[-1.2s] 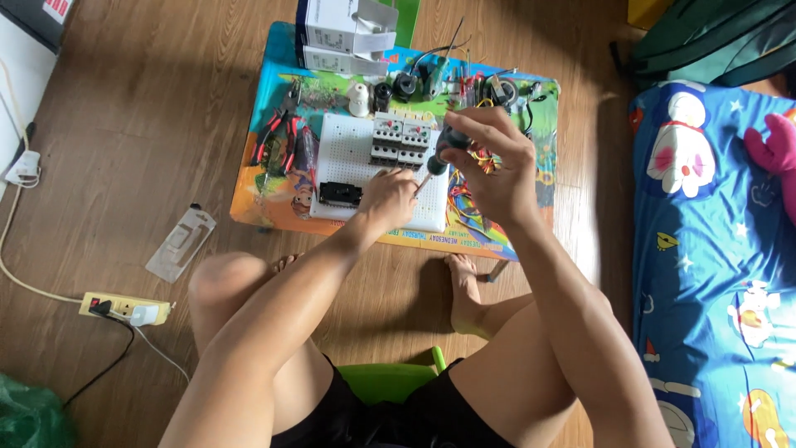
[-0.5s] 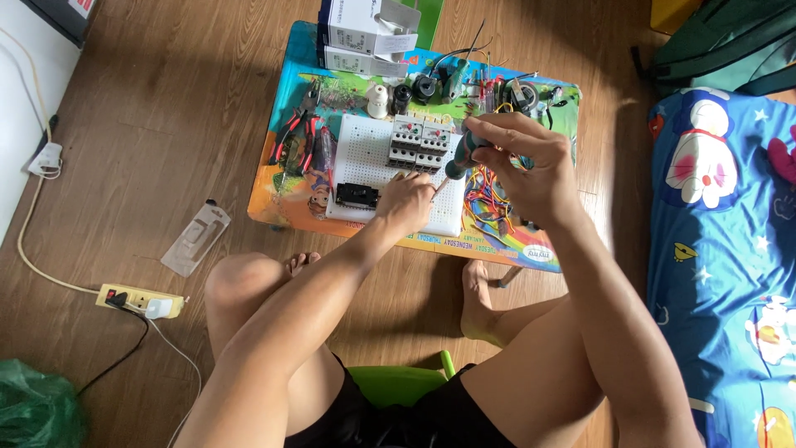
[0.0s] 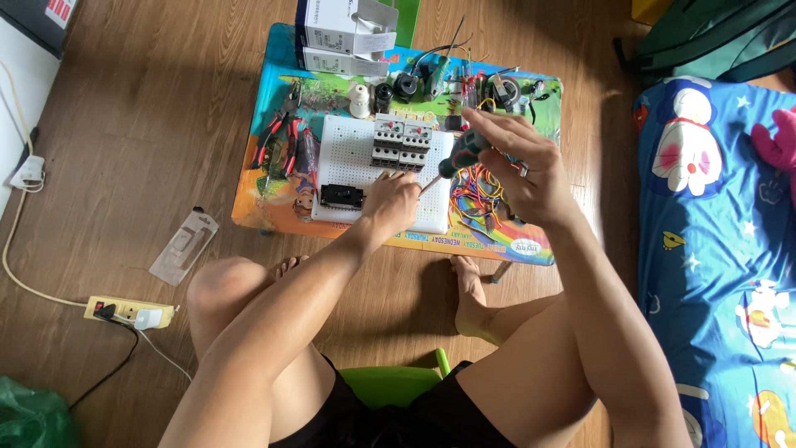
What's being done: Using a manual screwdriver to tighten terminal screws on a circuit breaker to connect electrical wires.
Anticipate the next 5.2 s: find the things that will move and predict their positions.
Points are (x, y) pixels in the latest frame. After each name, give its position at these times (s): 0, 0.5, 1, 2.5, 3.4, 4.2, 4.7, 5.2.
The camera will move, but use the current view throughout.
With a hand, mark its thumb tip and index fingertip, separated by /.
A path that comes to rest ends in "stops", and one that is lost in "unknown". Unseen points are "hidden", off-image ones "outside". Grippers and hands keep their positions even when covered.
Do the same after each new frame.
green and gray screwdriver: (455, 161) (443, 157) (432, 159) (440, 159) (437, 165) (438, 163) stops
right hand: (477, 148)/(468, 114) (444, 142)/(453, 113) (434, 146)/(431, 119) (446, 139)/(444, 116) (447, 158)/(437, 125) (446, 150)/(436, 118) (431, 139)/(447, 122) (445, 150)/(445, 114)

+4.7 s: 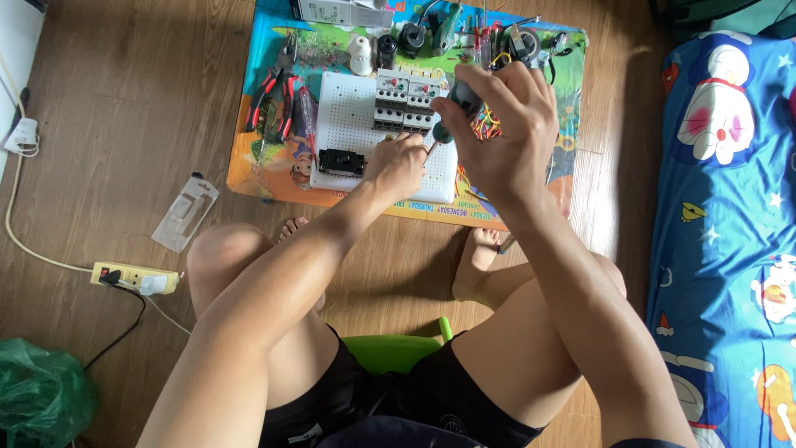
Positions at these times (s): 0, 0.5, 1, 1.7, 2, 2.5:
right hand: (436, 96)/(454, 75) (451, 108)/(452, 64) (433, 108)/(450, 68) (420, 106)/(449, 76) (442, 112)/(435, 66) (434, 104)/(457, 78)

